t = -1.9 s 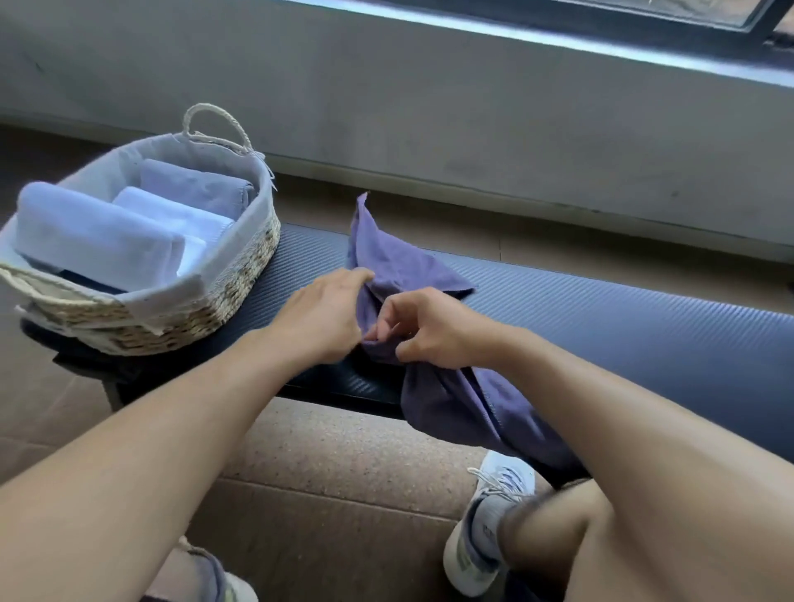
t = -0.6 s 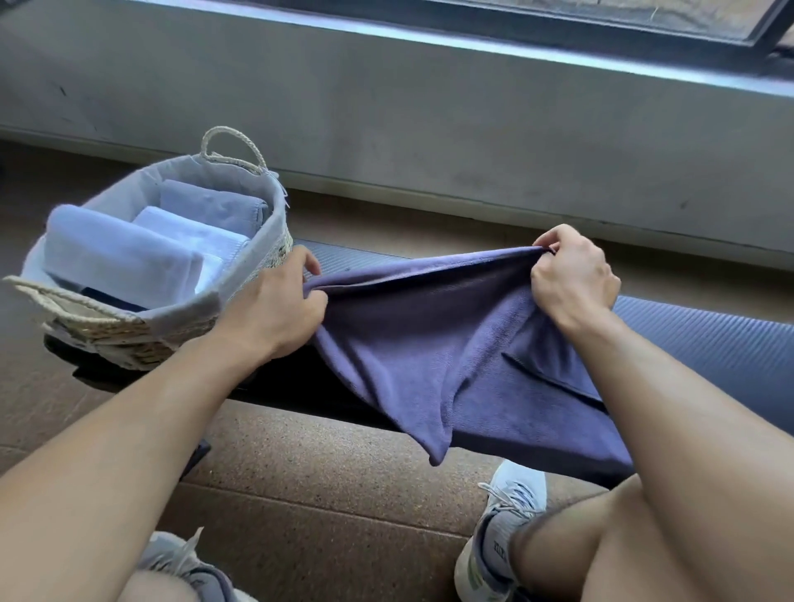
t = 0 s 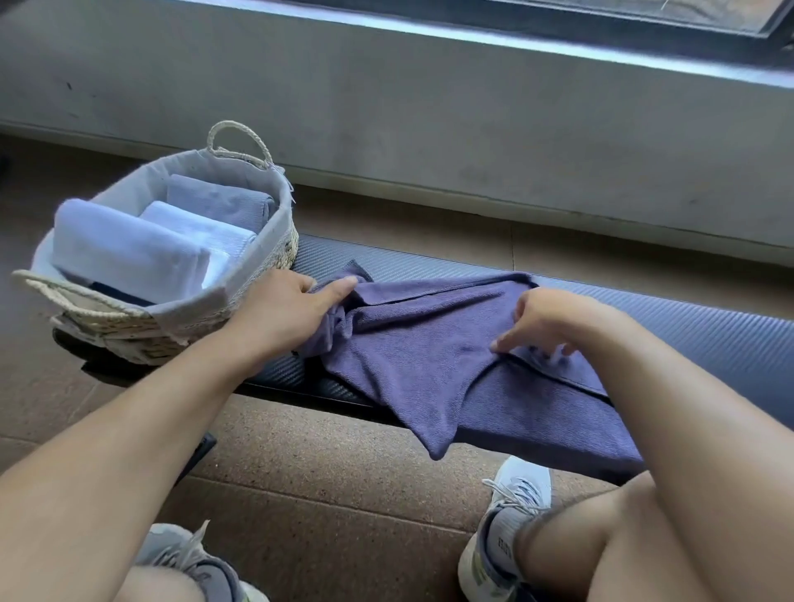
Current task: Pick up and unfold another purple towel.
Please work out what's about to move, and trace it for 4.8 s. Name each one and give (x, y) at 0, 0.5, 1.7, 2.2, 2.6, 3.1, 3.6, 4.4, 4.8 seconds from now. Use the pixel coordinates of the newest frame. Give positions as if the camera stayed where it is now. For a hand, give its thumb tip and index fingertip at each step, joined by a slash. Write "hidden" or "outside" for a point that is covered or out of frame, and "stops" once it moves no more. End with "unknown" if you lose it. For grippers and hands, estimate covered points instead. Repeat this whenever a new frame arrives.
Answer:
purple towel: (453, 362) (439, 369) (421, 380) (430, 381) (431, 383) (429, 384) (424, 371) stops
left hand: (354, 278)/(312, 320) (371, 299)/(363, 287) (351, 278)/(335, 284) (369, 294)/(394, 297) (378, 299)/(402, 303) (392, 299)/(396, 303) (339, 340)/(332, 346) (345, 334)/(345, 337) (340, 326)/(341, 329)
right hand: (493, 351)/(526, 344) (437, 303)/(425, 293) (391, 302)/(387, 300) (384, 299)/(395, 296) (383, 308)/(399, 301) (383, 308)/(399, 301) (447, 286)/(436, 280) (441, 321)/(437, 311) (449, 301)/(453, 293)

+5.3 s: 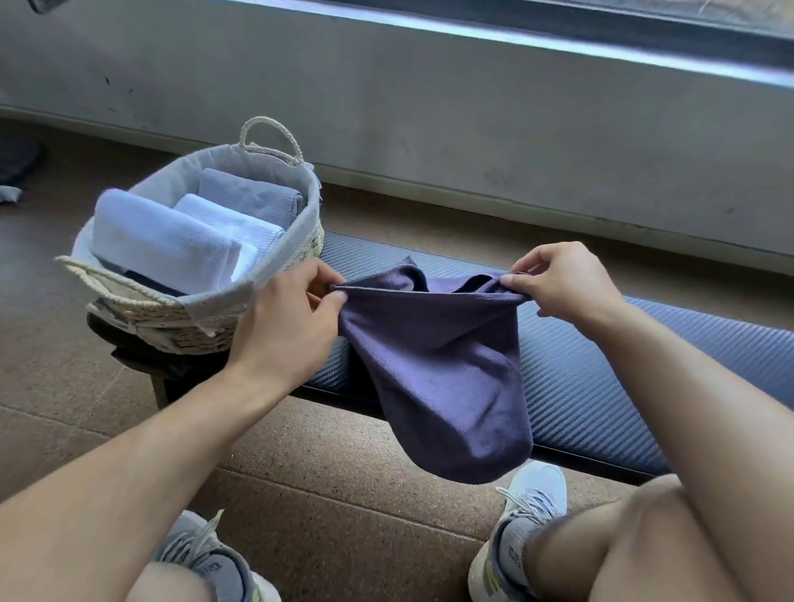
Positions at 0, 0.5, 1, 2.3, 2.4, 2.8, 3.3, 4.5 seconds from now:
purple towel: (440, 366) (414, 345) (391, 362) (413, 459) (420, 528) (429, 364) (435, 365) (462, 341)
left hand: (339, 290)/(343, 289) (312, 251)/(308, 253) (295, 257)/(296, 254) (348, 453)/(353, 450) (350, 457)/(355, 449) (311, 278)/(313, 283) (322, 268)/(322, 272) (370, 265)/(353, 277)
right hand: (499, 277)/(514, 279) (525, 264)/(537, 263) (538, 312)/(516, 324) (485, 394)/(493, 399) (498, 423)/(505, 427) (539, 285)/(541, 288) (541, 263)/(553, 271) (566, 257)/(569, 283)

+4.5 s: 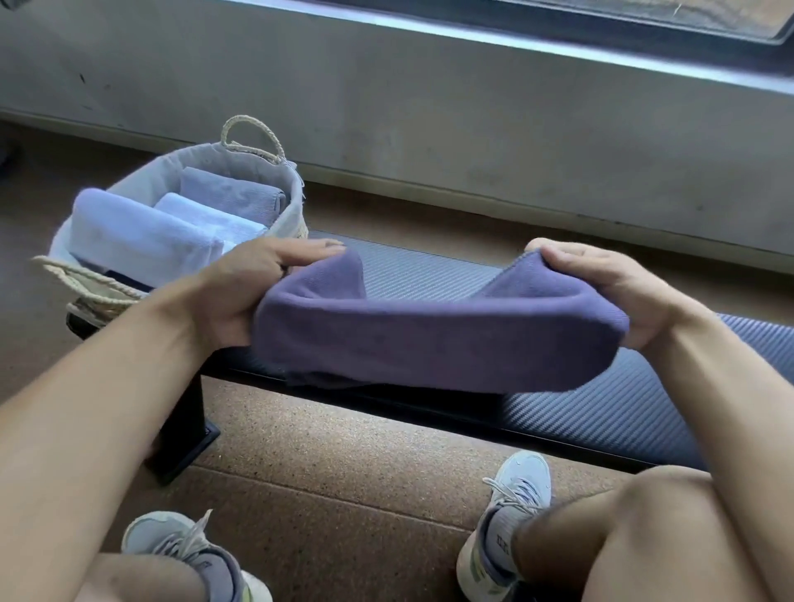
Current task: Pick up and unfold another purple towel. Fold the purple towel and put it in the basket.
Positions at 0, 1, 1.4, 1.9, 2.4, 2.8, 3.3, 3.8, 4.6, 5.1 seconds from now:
purple towel: (440, 333) (420, 328) (430, 340) (423, 339) (420, 338) (420, 341) (425, 341) (423, 357) (448, 385) (448, 385)
left hand: (351, 261)/(334, 272) (351, 268)/(336, 197) (356, 332)/(331, 300) (332, 369)/(305, 382) (304, 359)/(294, 350) (306, 383)/(282, 389) (384, 358)/(348, 314) (382, 334)/(363, 288) (351, 329)/(330, 321) (337, 334)/(306, 308)
right hand: (539, 250)/(541, 276) (516, 264)/(543, 231) (500, 308)/(519, 290) (508, 380)/(532, 372) (517, 404)/(532, 384) (530, 446)/(558, 430) (473, 358)/(465, 326) (438, 361)/(466, 367) (463, 328)/(500, 338) (474, 321)/(492, 312)

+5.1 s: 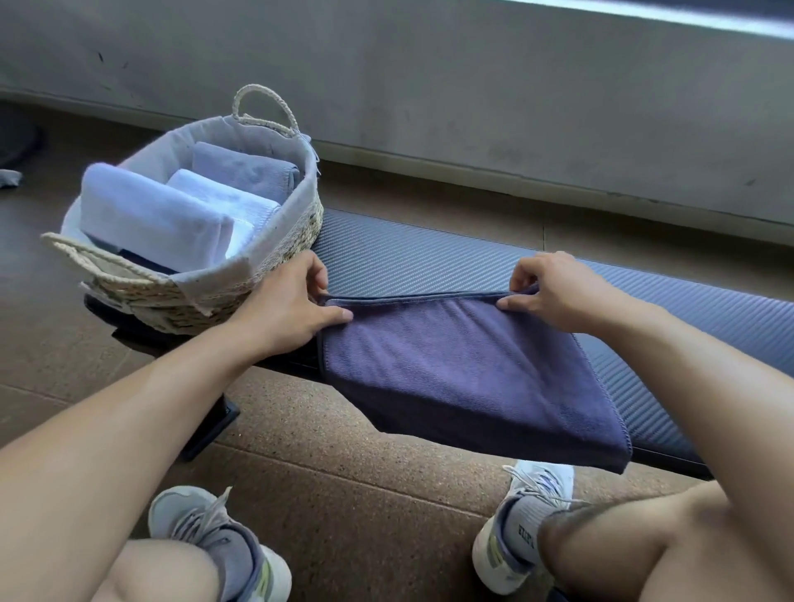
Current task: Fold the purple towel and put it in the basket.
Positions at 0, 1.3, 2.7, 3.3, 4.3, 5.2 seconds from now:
purple towel: (469, 372) (463, 373) (448, 382) (446, 370) (486, 191) (467, 351)
left hand: (353, 317)/(320, 290) (342, 312)/(316, 309) (362, 323)/(319, 314) (347, 302)/(345, 304) (377, 140)/(356, 115) (359, 374)/(329, 363)
right hand: (497, 305)/(517, 296) (518, 299)/(523, 292) (575, 353)/(562, 342) (570, 300)/(557, 310) (691, 119)/(685, 125) (563, 401)/(572, 411)

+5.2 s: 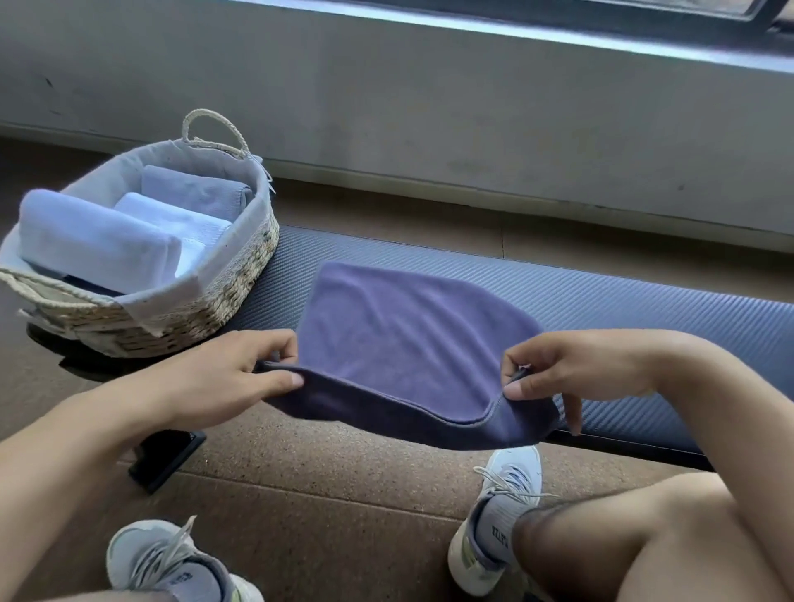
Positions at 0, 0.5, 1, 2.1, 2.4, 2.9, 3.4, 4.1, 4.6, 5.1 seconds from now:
purple towel: (416, 354) (413, 257) (403, 281) (377, 242) (410, 253) (403, 342) (403, 338) (403, 348) (395, 349) (391, 341)
left hand: (312, 383)/(283, 374) (284, 191)/(266, 191) (304, 283)/(285, 280) (246, 151)/(242, 156) (221, 75)/(203, 118) (305, 213)/(298, 231) (323, 254)/(319, 236) (357, 279)/(320, 246) (369, 337)/(349, 285) (351, 437)/(355, 346)
right hand: (507, 394)/(516, 403) (552, 172)/(550, 185) (503, 295)/(514, 306) (528, 150)/(532, 160) (548, 148)/(542, 165) (501, 241)/(514, 246) (493, 255)/(500, 255) (440, 284)/(454, 255) (400, 308)/(411, 270) (377, 341)/(389, 293)

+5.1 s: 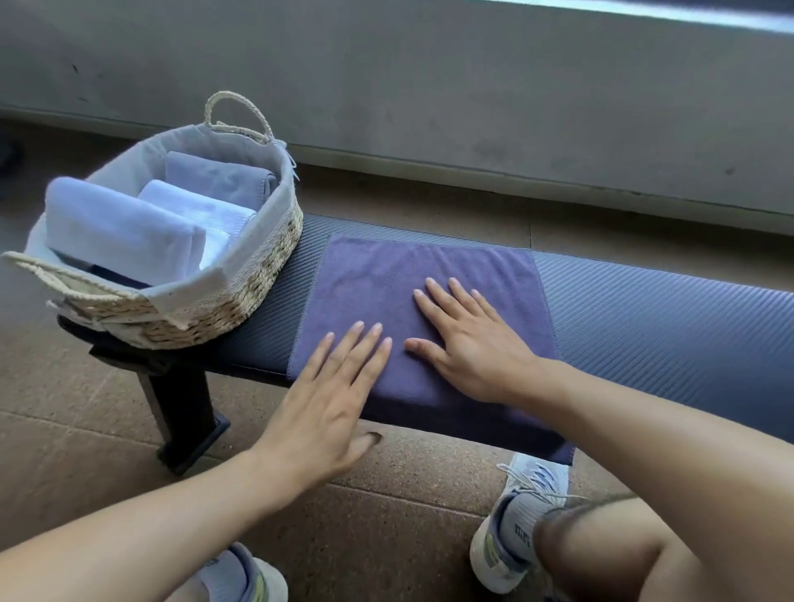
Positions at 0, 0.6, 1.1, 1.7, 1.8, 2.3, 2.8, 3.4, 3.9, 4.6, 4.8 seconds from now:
purple towel: (419, 338) (430, 332) (418, 306) (428, 302) (431, 316) (438, 351) (433, 345) (433, 341) (434, 344) (446, 210) (432, 270)
left hand: (376, 436)/(382, 342) (367, 445)/(379, 348) (325, 371)/(371, 310) (333, 320)/(310, 316) (337, 338)/(315, 326) (330, 287)/(316, 316) (323, 279)/(315, 294) (323, 292)/(318, 287) (351, 303)/(327, 292) (346, 195)/(301, 209) (305, 279)/(310, 277)
right hand: (405, 338)/(417, 287) (431, 403)/(414, 370) (514, 304)/(500, 288) (516, 268)/(525, 279) (520, 290)/(531, 295) (547, 299)/(541, 300) (538, 314)/(540, 313) (534, 322)/(542, 324) (501, 295)/(524, 278) (564, 201)/(577, 188) (567, 281)/(561, 271)

